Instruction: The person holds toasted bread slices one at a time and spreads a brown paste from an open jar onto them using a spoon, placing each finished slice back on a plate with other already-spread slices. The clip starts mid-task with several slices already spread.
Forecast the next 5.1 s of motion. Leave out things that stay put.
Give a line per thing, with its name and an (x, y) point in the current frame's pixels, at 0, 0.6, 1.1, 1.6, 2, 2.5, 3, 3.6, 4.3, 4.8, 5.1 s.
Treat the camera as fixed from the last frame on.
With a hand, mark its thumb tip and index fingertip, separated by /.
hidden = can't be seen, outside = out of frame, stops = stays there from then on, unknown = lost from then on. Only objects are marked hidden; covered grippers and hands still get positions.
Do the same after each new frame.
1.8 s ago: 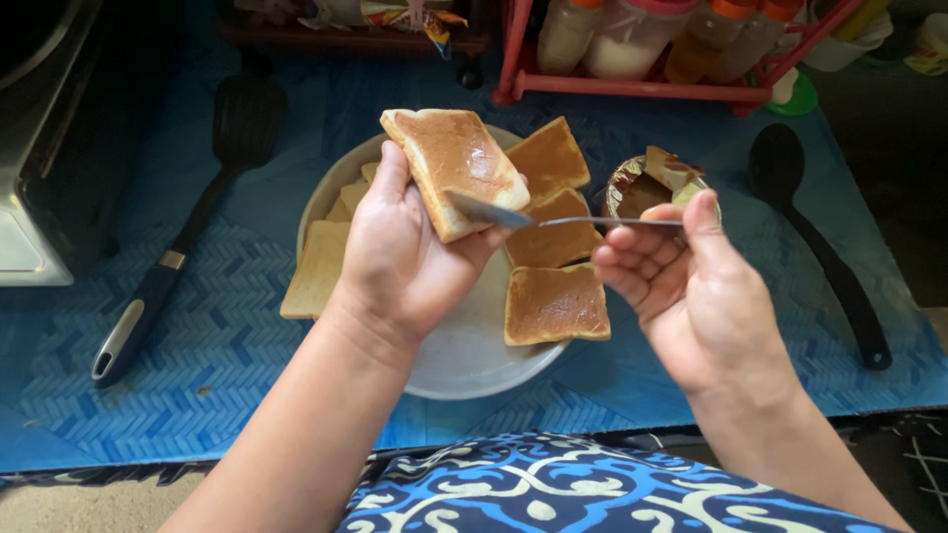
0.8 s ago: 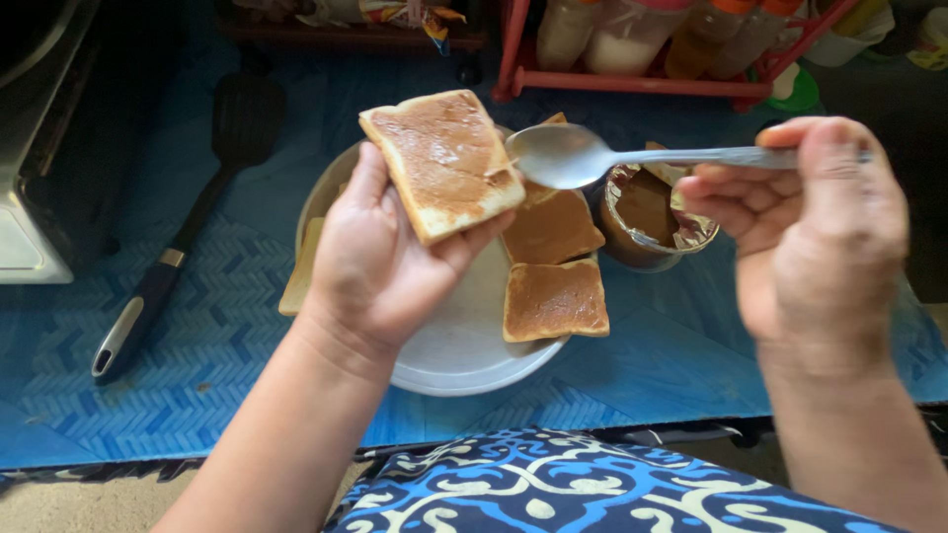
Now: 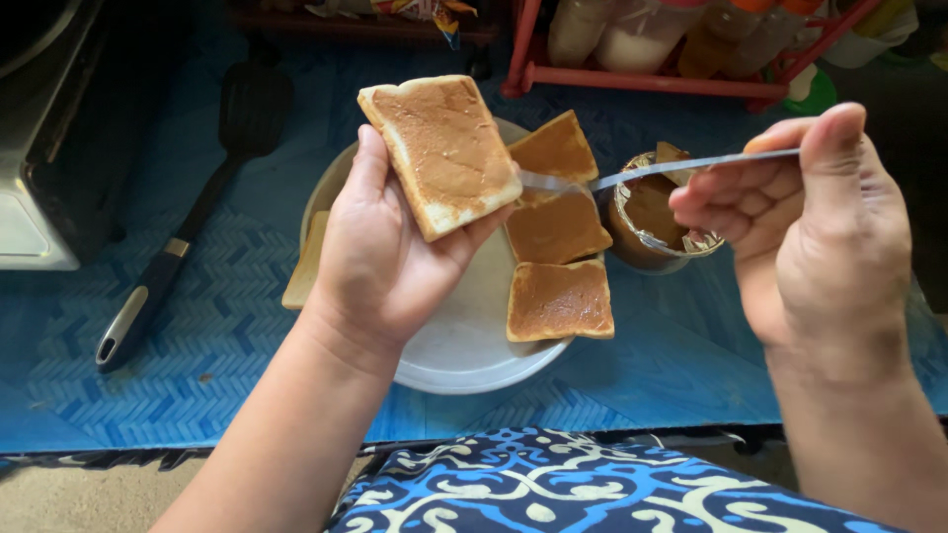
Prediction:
metal spoon: (674, 166) (643, 174) (624, 202) (604, 213) (635, 206) (665, 182) (702, 171) (720, 152) (663, 192) (671, 173) (737, 105)
toasted bread slice: (440, 154) (456, 158) (476, 169) (473, 175) (460, 172) (474, 165) (467, 165) (486, 166) (521, 178) (546, 206) (525, 192)
left hand: (366, 132)/(452, 104) (382, 135)/(470, 106) (405, 140)/(490, 118) (407, 153)/(478, 130) (394, 148)/(468, 127) (402, 137)/(480, 113) (394, 139)/(472, 113) (415, 134)/(498, 113) (451, 144)/(547, 135) (476, 166)/(575, 164) (459, 158)/(549, 146)
right hand: (840, 136)/(756, 176) (822, 139)/(739, 180) (814, 158)/(735, 194) (764, 180)/(698, 204) (801, 172)/(715, 206) (825, 159)/(757, 183) (884, 158)/(818, 185) (898, 148)/(835, 168) (875, 144)/(806, 178) (893, 135)/(812, 168) (933, 96)/(848, 113)

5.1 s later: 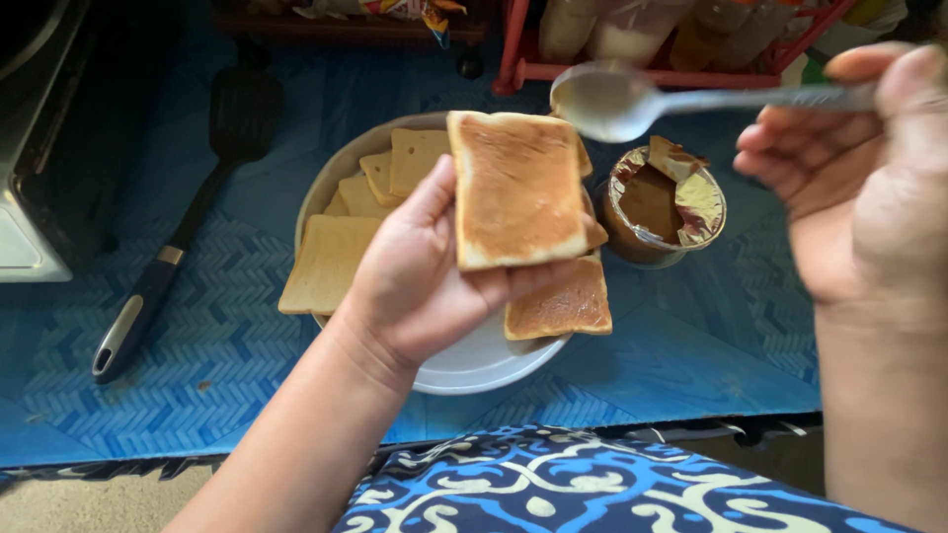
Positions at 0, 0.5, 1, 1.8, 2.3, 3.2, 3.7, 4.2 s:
metal spoon: (726, 99) (661, 161) (617, 191) (627, 204) (711, 167) (794, 131) (811, 134) (824, 136)
toasted bread slice: (517, 190) (487, 170) (477, 167) (471, 174) (445, 160) (417, 156) (465, 268) (475, 295)
left hand: (450, 157)/(540, 143) (424, 144)/(498, 118) (415, 153)/(485, 127) (408, 155)/(484, 131) (374, 143)/(448, 115) (345, 131)/(421, 109) (411, 241)/(454, 237) (422, 252)/(474, 256)
right hand: (919, 86)/(836, 106) (853, 158)/(762, 189) (824, 167)/(732, 201) (790, 185)/(720, 201) (904, 169)/(825, 178) outside/(881, 153) unknown

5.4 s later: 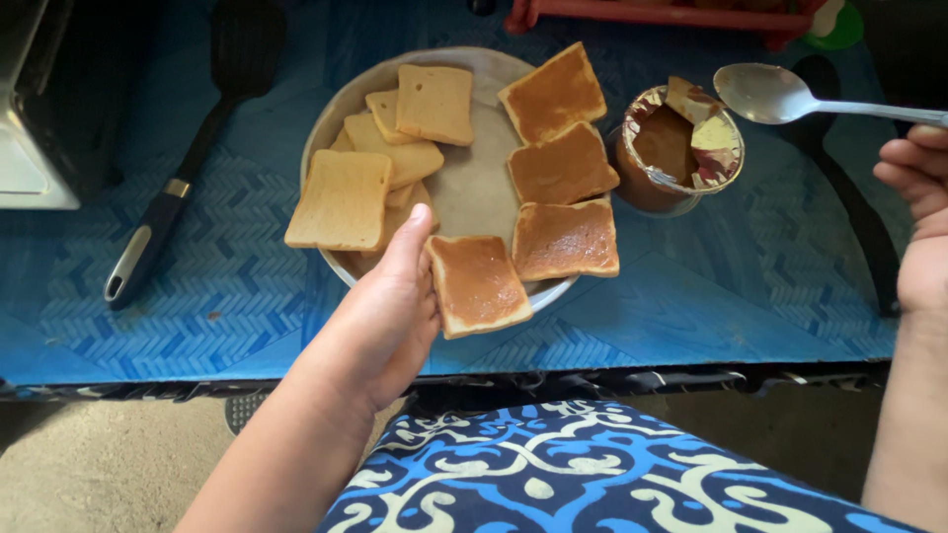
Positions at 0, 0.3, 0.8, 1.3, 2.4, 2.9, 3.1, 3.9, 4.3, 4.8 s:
metal spoon: (859, 108) (849, 109) (751, 133) (742, 140) (731, 104) (698, 147) (709, 148) (698, 103) (706, 76) (629, 149)
toasted bread slice: (478, 284) (483, 303) stops
toasted bread slice: (339, 200) (339, 200) (345, 198) (318, 167) (514, 164) (573, 194) (571, 196) (474, 162) (253, 94) (456, 170)
left hand: (417, 214)/(454, 226) (433, 235)/(419, 216) (335, 215)/(287, 172) (298, 174)/(288, 163) (494, 183)/(510, 134) (543, 232)/(565, 137) (539, 232)/(570, 158) (376, 119)/(489, 89) (135, 72)/(247, 20) (364, 124)/(455, 91)
right hand: outside/(910, 168) outside/(896, 164) (809, 118)/(792, 132) (834, 109)/(800, 132) (890, 70)/(816, 128) (794, 108)/(761, 147) (781, 112)/(756, 151) (831, 105)/(779, 126) (858, 92)/(817, 131) (750, 148)/(685, 168)

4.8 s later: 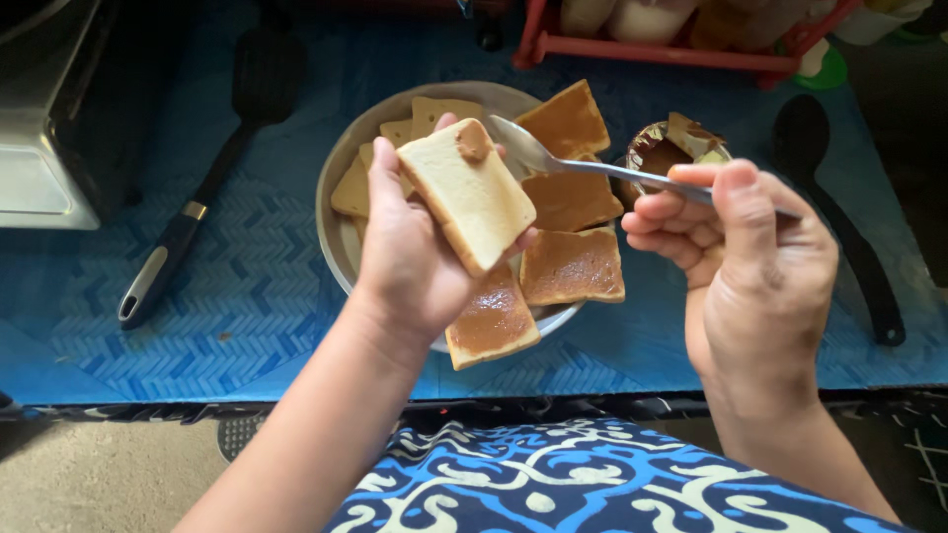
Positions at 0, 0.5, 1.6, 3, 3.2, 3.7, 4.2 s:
metal spoon: (630, 175) (610, 183) (587, 228) (588, 223) (613, 187) (582, 207) (779, 181)
toasted bread slice: (467, 192) (484, 206) (483, 200) (491, 216) (493, 208) (488, 207) (392, 167)
left hand: (378, 146)/(464, 116) (403, 159)/(478, 127) (398, 153)/(479, 121) (411, 159)/(513, 157) (411, 149)/(517, 152) (406, 147)/(519, 150) (302, 118)/(414, 102)
right hand: (743, 177)/(683, 194) (751, 184)/(691, 196) (727, 234)/(668, 242) (731, 211)/(671, 225) (752, 176)/(691, 192) (706, 200)/(656, 214) (838, 180)/(814, 177)

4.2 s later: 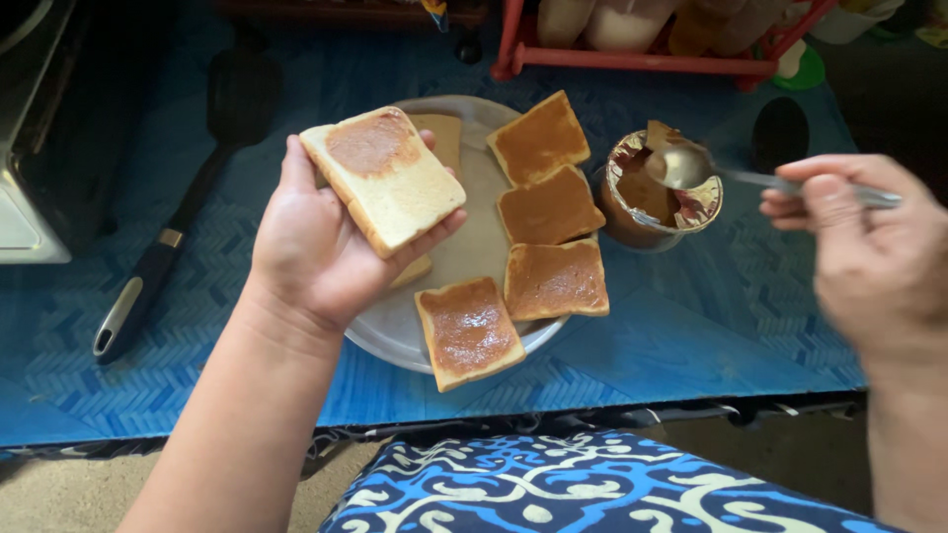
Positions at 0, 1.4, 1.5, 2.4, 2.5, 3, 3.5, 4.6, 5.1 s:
metal spoon: (763, 179) (634, 182) (623, 185) (631, 188) (609, 216) (601, 208) (613, 162) (586, 222) (606, 221)
toasted bread slice: (382, 178) (500, 190) (510, 193) (470, 188) (463, 191) (475, 200) (499, 208) (448, 178) (443, 178)
left hand: (292, 133)/(401, 114) (412, 134)/(530, 134) (422, 134)/(540, 133) (386, 145)/(487, 134) (386, 146)/(485, 137) (393, 155)/(495, 149) (428, 151)/(519, 149) (373, 137)/(470, 126) (366, 140)/(466, 127)
right hand: (819, 177)/(797, 174) (736, 154)/(699, 184) (719, 159)/(689, 188) (778, 180)/(701, 214) (763, 198)/(689, 224) (749, 187)/(678, 209) (760, 148)/(688, 172) (728, 197)/(669, 213) (730, 195)/(683, 209)

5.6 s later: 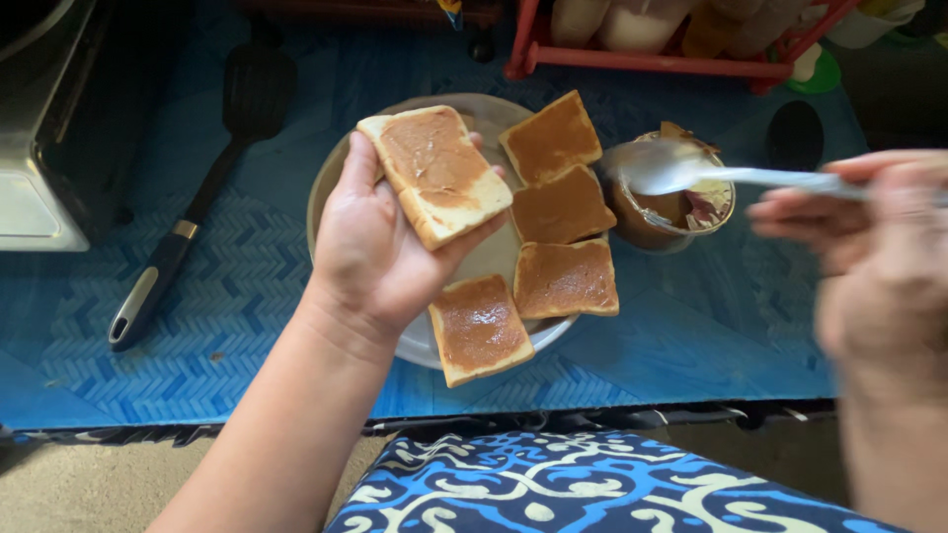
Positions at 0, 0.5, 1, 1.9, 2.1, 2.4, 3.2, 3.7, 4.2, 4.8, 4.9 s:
metal spoon: (770, 178) (753, 194) (761, 166) (734, 132) (666, 157) (637, 188) (596, 213) (618, 177) (619, 142) (605, 227) (652, 188)
toasted bread slice: (436, 173) (426, 174) (442, 176) (400, 112) (423, 152) (446, 165) (457, 167) (478, 173) (495, 183) (465, 174) (465, 171)
left hand: (355, 135)/(453, 120) (350, 133)/(443, 119) (366, 136)/(456, 122) (307, 91)/(400, 47) (330, 122)/(435, 88) (354, 137)/(457, 108) (371, 132)/(465, 102) (390, 132)/(475, 104) (412, 140)/(506, 121) (387, 132)/(483, 112) (386, 132)/(477, 110)
right hand: (890, 150)/(822, 174) (823, 171)/(789, 180) (887, 155)/(830, 178) (846, 154)/(803, 175) (848, 150)/(763, 182) (798, 187)/(707, 203) (766, 195)/(690, 218) (795, 170)/(713, 193) (786, 131)/(701, 156) (769, 209)/(695, 229) (809, 186)/(731, 205)

